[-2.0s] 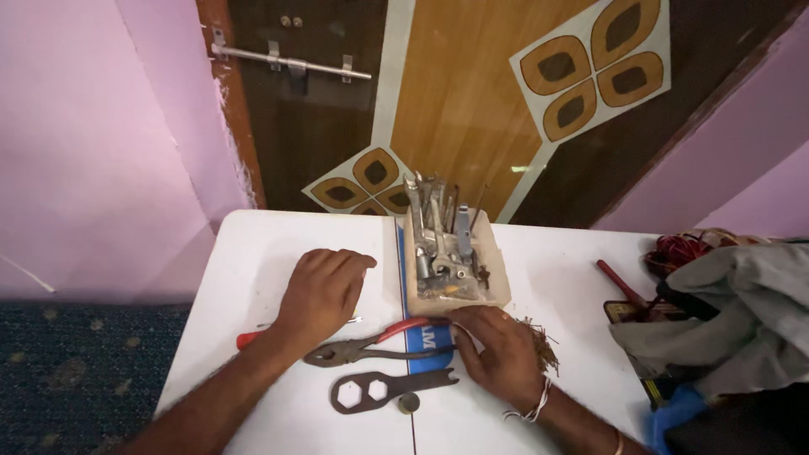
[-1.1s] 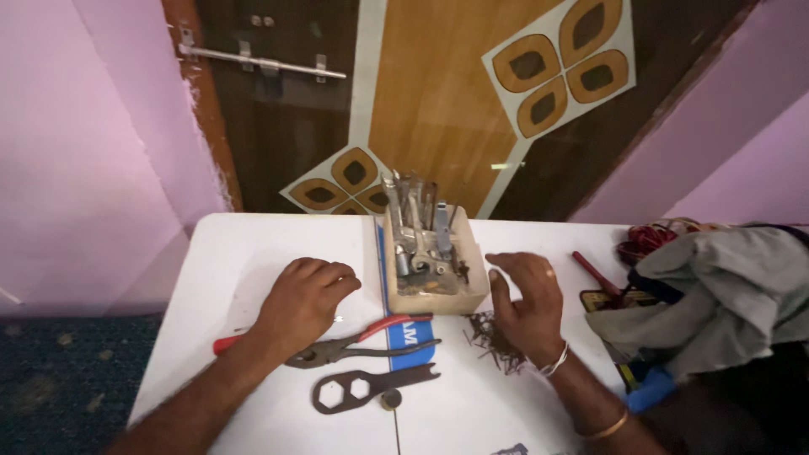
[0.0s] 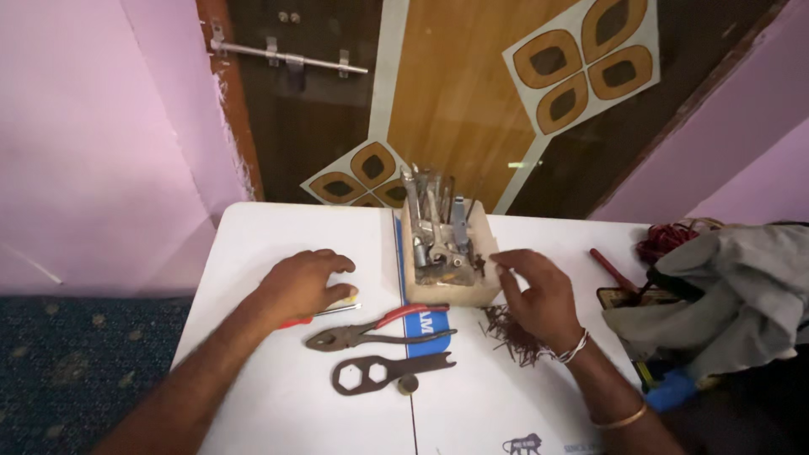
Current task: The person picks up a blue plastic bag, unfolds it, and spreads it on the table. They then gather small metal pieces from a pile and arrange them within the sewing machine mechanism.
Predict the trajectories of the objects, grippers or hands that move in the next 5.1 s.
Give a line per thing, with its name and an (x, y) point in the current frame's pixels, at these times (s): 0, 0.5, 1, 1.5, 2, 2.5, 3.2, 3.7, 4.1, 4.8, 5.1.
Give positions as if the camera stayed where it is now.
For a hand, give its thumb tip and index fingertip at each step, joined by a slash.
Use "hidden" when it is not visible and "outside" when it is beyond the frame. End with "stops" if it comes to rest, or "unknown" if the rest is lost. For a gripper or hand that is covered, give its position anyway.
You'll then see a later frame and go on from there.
blue plastic bag: (670, 391) (670, 391) (670, 391) (670, 391) (664, 432) (672, 435) (637, 378) (456, 304) (398, 303) (373, 276) (377, 273)
small round metal cap: (407, 384) (403, 386) (447, 325) (484, 273) stops
left hand: (350, 293)/(348, 273) (349, 304)/(356, 287) (361, 304)/(368, 281) (364, 308)/(373, 282) (368, 308)/(377, 284) (377, 286)/(383, 272) (611, 380)/(608, 328) (433, 292)/(433, 257) (354, 266)/(336, 209) (292, 219)/(306, 222) (295, 220)/(310, 226)
right hand: (501, 271)/(496, 259) (407, 404)/(393, 375) (492, 258)/(499, 247) (637, 280)/(634, 262) (663, 435)/(686, 382) (672, 362)/(675, 348) (621, 323)/(633, 313) (511, 291)/(498, 278) (461, 269)/(455, 261) (461, 353)/(439, 343) (451, 359)/(435, 345)

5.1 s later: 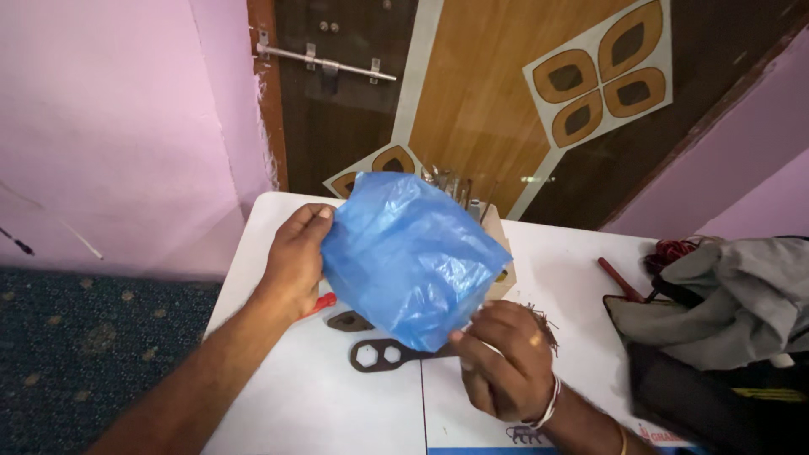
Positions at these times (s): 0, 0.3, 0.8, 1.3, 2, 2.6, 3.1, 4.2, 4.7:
blue plastic bag: (411, 259) (407, 251) (423, 269) (442, 277) (454, 198) (448, 188) (464, 222) (532, 211) (460, 209)
left hand: (327, 213)/(341, 219) (323, 215)/(337, 221) (339, 227)/(334, 214) (402, 287)/(407, 270) (426, 309)/(451, 290) (382, 125)/(382, 122) (394, 153)/(402, 166) (457, 208)/(433, 155) (398, 202)/(390, 190)
right hand: (470, 348)/(457, 333) (449, 342)/(447, 324) (446, 335)/(450, 325) (416, 352)/(422, 344) (406, 204)/(405, 165) (406, 193)/(408, 147) (416, 218)/(418, 172) (588, 221)/(514, 173) (567, 230)/(520, 204)

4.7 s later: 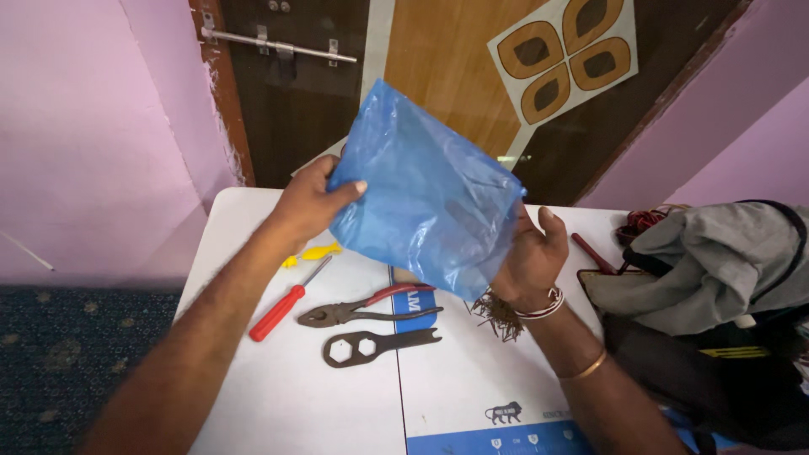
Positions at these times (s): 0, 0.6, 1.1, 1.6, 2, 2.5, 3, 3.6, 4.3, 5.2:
blue plastic bag: (426, 192) (405, 191) (406, 213) (385, 213) (396, 235) (365, 206) (377, 219) (429, 190) (395, 179) (446, 200)
left hand: (365, 189)/(357, 177) (341, 169)/(346, 168) (339, 153)/(344, 155) (321, 146)/(320, 147) (346, 198)/(359, 180) (291, 124)/(291, 141) (290, 124)/(298, 148) (328, 209)/(334, 195) (303, 185)/(311, 189) (328, 214)/(315, 190)
right hand: (536, 207)/(489, 184) (503, 195)/(496, 190) (494, 198)/(490, 186) (477, 198)/(493, 167) (484, 197)/(480, 191) (488, 195)/(481, 171) (457, 220)/(453, 211) (516, 193)/(497, 191) (453, 262)/(438, 248) (494, 234)/(486, 226)

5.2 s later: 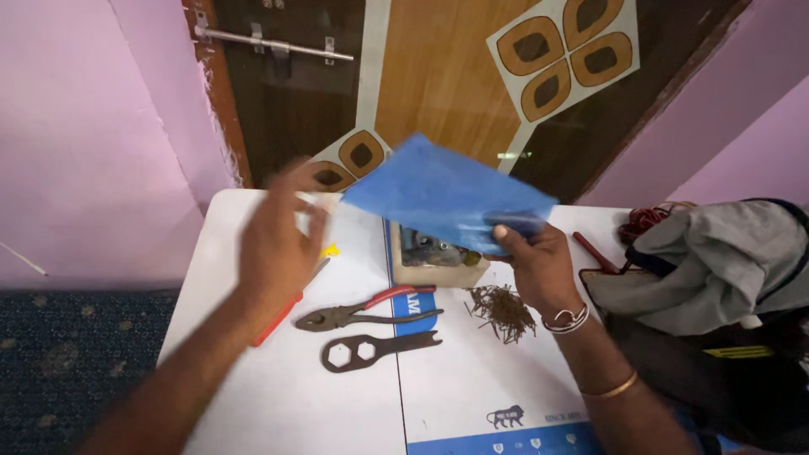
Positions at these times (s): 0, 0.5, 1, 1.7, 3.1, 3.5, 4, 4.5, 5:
blue plastic bag: (449, 193) (451, 199) (469, 202) (486, 204) (383, 231) (408, 224) (393, 220) (411, 224) (416, 254)
yellow tester screwdriver: (330, 252) (330, 252) (331, 261) (332, 271) hidden (293, 280) stops
left hand: (329, 210)/(316, 186) (438, 325)/(463, 308) (356, 217)/(360, 201) (321, 280)/(335, 267) (317, 223)/(323, 213) (316, 235)/(325, 190) (350, 193)/(337, 145) (357, 226)/(354, 199) (355, 227)/(350, 196)
right hand: (498, 228)/(490, 220) (506, 234)/(503, 224) (523, 233)/(525, 220) (542, 242)/(549, 225) (464, 283)/(459, 274) (508, 237)/(503, 231) (481, 193)/(496, 149) (485, 228)/(484, 210) (494, 220)/(497, 198)

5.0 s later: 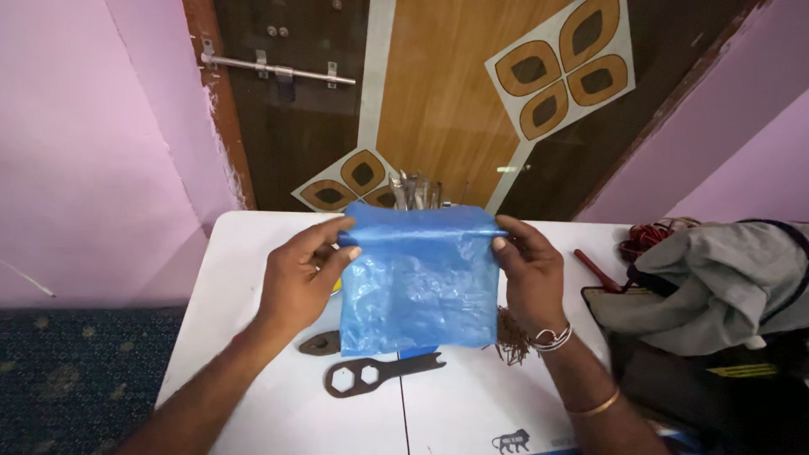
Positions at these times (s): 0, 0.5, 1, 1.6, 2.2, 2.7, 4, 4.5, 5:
blue plastic bag: (418, 278) (422, 292) (424, 274) (415, 271) (432, 235) (406, 258) (405, 278) (421, 283) (406, 278)
left hand: (358, 254)/(354, 223) (358, 246)/(351, 240) (374, 268)/(390, 255) (322, 234)/(363, 230) (378, 272)/(340, 209) (372, 279)/(370, 242) (335, 254)/(355, 249) (358, 278)/(376, 258) (374, 272)/(366, 272)
right hand: (494, 243)/(496, 221) (502, 239)/(503, 230) (482, 243)/(469, 228) (481, 319)/(452, 251) (485, 251)/(515, 206) (466, 280)/(475, 263) (457, 293)/(457, 288) (478, 256)/(471, 248) (478, 256)/(473, 247)

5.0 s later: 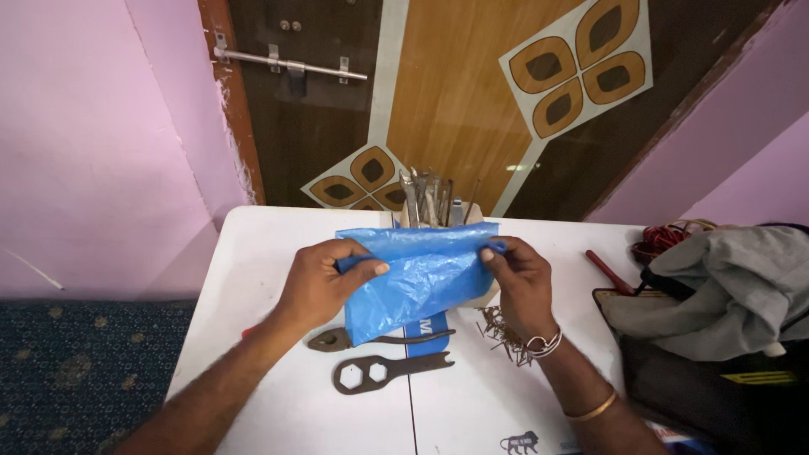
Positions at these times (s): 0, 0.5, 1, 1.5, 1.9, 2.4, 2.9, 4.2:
blue plastic bag: (415, 276) (418, 276) (411, 280) (411, 286) (415, 331) (421, 312) (423, 327) (454, 301)
left hand: (382, 269)/(375, 269) (369, 255)/(367, 252) (356, 241)/(347, 203) (360, 247)/(359, 217) (392, 283)/(401, 245) (374, 248)/(375, 238) (388, 273)/(387, 266) (409, 294)/(407, 295)
right hand: (487, 255)/(482, 246) (481, 256)/(481, 236) (470, 278)/(474, 238) (466, 276)/(458, 265) (440, 335)/(424, 271) (449, 261)/(439, 260) (449, 283)/(446, 237) (495, 231)/(491, 231)

